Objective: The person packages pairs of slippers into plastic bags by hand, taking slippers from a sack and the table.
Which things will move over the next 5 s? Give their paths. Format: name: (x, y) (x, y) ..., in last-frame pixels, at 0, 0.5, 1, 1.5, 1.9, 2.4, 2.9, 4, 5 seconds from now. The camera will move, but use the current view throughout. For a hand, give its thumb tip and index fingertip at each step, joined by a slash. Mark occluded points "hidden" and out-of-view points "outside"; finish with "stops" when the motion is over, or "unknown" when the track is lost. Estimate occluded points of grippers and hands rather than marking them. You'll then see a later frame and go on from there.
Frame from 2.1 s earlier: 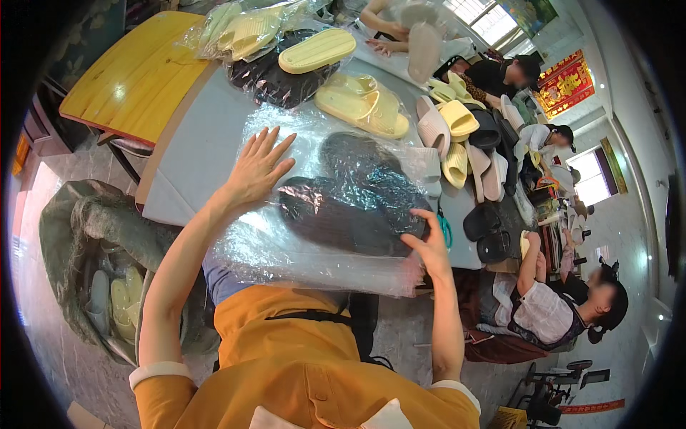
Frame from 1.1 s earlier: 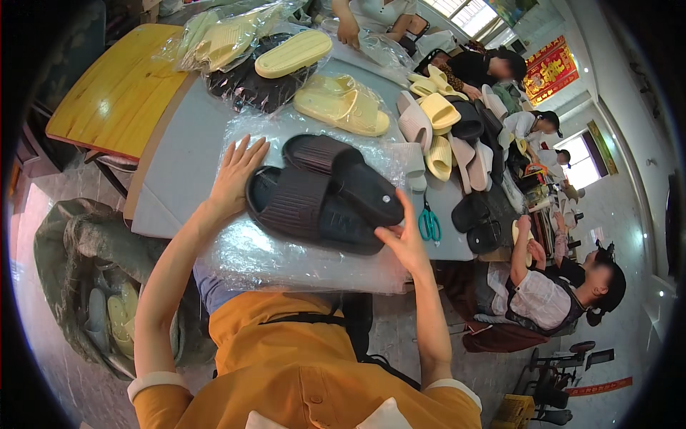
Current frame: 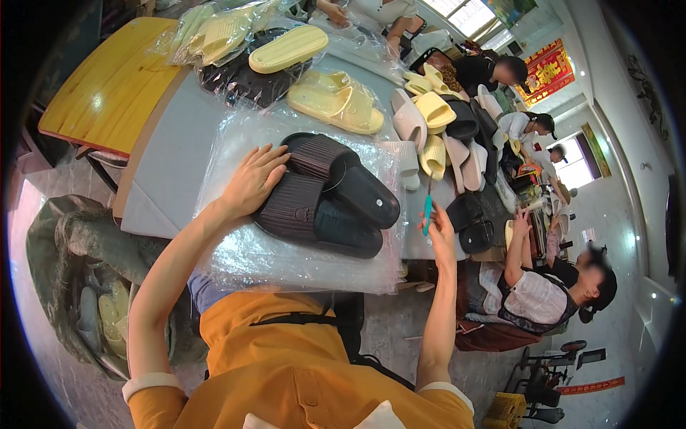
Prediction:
teal-handled scissors: (428, 206) (372, 208) (412, 204) (416, 208) stops
right hand: (425, 220)/(429, 204) (375, 225)/(387, 192) (408, 213)/(422, 195) (415, 205)/(416, 191) (379, 204)/(379, 201) (375, 202)/(377, 201) (428, 222)/(429, 220) (349, 230)/(350, 221) (392, 214)/(388, 214)

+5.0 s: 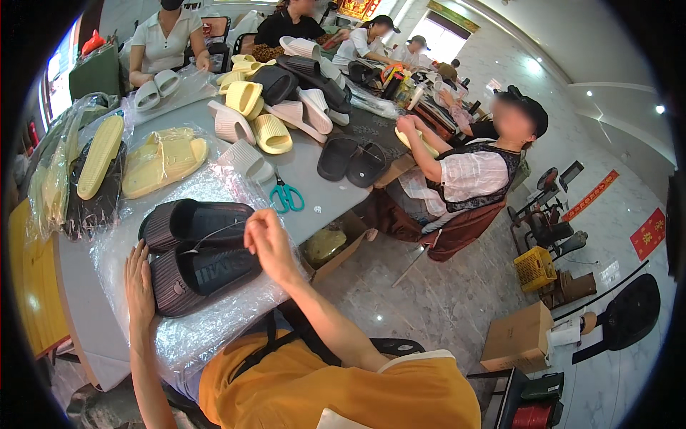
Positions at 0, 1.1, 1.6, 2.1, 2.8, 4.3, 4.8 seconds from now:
black slipper: (196, 223) (196, 223) (196, 223) (196, 223) (196, 223) (169, 230) (184, 186)
black slipper: (206, 273) (206, 273) (206, 273) (194, 276) (227, 219) (223, 216) (233, 210)
right hand: (249, 224)/(248, 225) (385, 296)/(387, 296) (350, 230)/(357, 222) (194, 276)/(194, 257) (260, 225)/(240, 214) (247, 195)/(239, 189) (254, 203)/(246, 192)

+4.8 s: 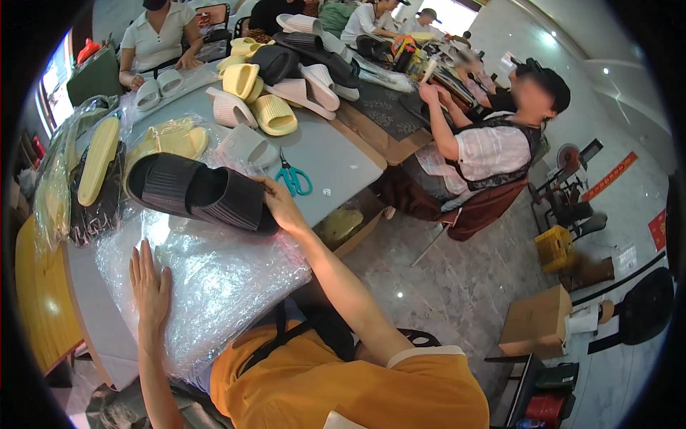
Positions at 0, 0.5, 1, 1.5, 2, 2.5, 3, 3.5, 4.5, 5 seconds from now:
black slipper: (174, 183) (355, 88) (278, 142) stops
black slipper: (230, 202) (353, 144) (341, 147) (324, 150) stops
pair of yellow slippers: (168, 143) (168, 143) (168, 143) (160, 158) (148, 139) (200, 224) (144, 241) (161, 279) (161, 279) (168, 282)
clear plastic bag: (168, 139) (168, 139) (168, 139) (157, 158) (146, 149) (214, 233) (152, 241) (165, 278) (165, 278) (191, 267)
left hand: (161, 272)/(142, 242) (160, 275)/(151, 252) (164, 271)/(151, 248) (173, 270)/(159, 248) (170, 270)/(156, 247) (170, 270)/(152, 246) (77, 265)/(101, 241) (135, 308)/(117, 273) (134, 343)/(119, 316) (134, 280)/(119, 264)
right hand: (255, 191)/(247, 179) (364, 164)/(374, 154) (312, 149)/(316, 133) (174, 166)/(167, 165) (171, 116)/(160, 117) (210, 149)/(197, 146) (170, 136)/(140, 152) (235, 193)/(211, 174) (230, 196)/(219, 174) (228, 258)/(207, 220)

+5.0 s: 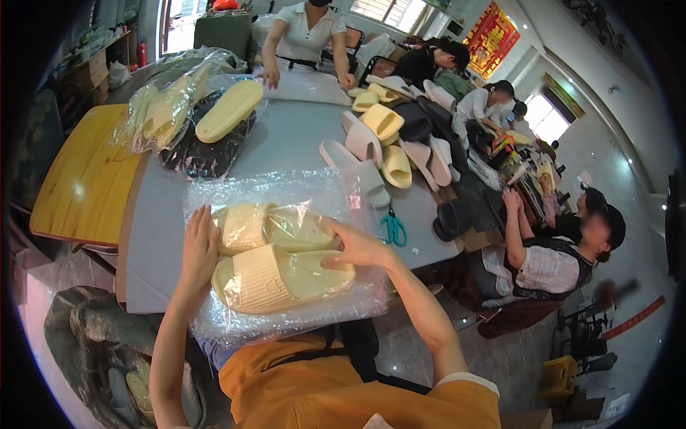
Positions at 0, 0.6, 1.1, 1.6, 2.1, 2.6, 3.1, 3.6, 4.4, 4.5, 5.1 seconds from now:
pair of yellow slippers: (281, 255) (330, 237) (445, 211) (320, 228) (329, 230) (460, 197) (458, 217) stops
pale pinkish-grey slipper: (361, 138) (361, 138) (361, 138) (361, 138) (361, 138) (361, 138) (361, 138) (361, 138) (361, 138) (361, 138) (357, 158)
left hand: (215, 230)/(208, 207) (233, 237)/(222, 207) (233, 238)/(220, 208) (238, 251)/(229, 221) (235, 253)/(227, 224) (234, 252)/(226, 223) (234, 254)/(227, 225) (234, 253)/(227, 224) (233, 262)/(227, 229) (233, 264)/(227, 230) (232, 266)/(224, 238)
right hand: (324, 263)/(317, 222) (375, 246)/(374, 226) (482, 241)/(488, 230) (360, 249)/(364, 237) (364, 254)/(370, 242) (466, 239)/(473, 239) (449, 225)/(456, 224) (327, 202)/(321, 183) (360, 188)/(348, 165) (375, 185)/(357, 159) (368, 160)/(366, 145)

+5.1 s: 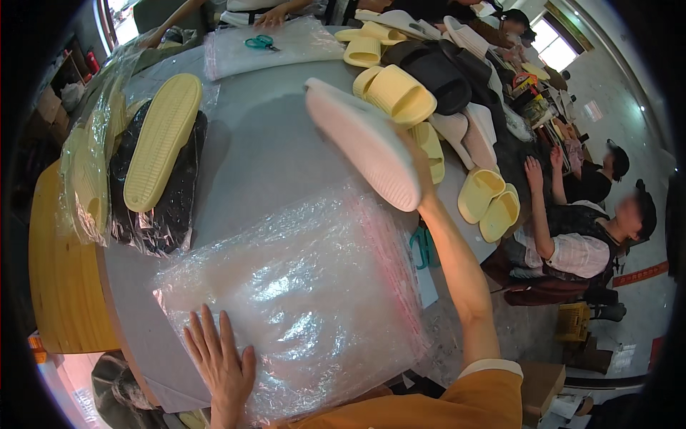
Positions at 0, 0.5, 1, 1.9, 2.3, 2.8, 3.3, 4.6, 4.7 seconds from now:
pale pinkish-grey slipper: (364, 144) (368, 139) (368, 150) (370, 154) (360, 163) (345, 172) (365, 138) (375, 153) (377, 153)
light grey slipper: hidden hidden (358, 109) (344, 120) (344, 120) (344, 120) hidden (337, 105) (343, 102)
right hand: (383, 153)/(377, 128) (402, 132)/(393, 113) (392, 170)/(381, 137) (389, 170)/(382, 147) (387, 166)/(378, 148) (373, 167)/(361, 154) (388, 151)/(380, 139) (401, 149)/(401, 127) (402, 146)/(407, 128)

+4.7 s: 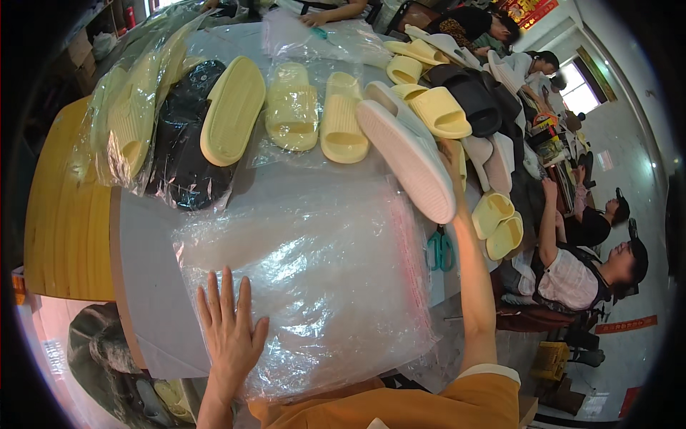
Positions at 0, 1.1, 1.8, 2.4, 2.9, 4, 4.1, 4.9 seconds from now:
pale pinkish-grey slipper: (407, 160) (557, 213) (514, 207) (511, 200) stops
light grey slipper: (392, 107) hidden (531, 204) stops
left hand: (256, 321)/(242, 281) (252, 318)/(240, 279) (255, 319)/(239, 281) (252, 318)/(236, 281) (251, 318)/(236, 277) (261, 317)/(239, 278) (267, 321)/(248, 280) (261, 291)/(244, 254)
right hand: (432, 158)/(437, 143) (538, 246)/(543, 234) (509, 231)/(531, 211) (525, 201)/(545, 189) (262, 388)/(237, 367) (298, 278)/(278, 250) (298, 283)/(278, 251) (301, 276)/(281, 244)

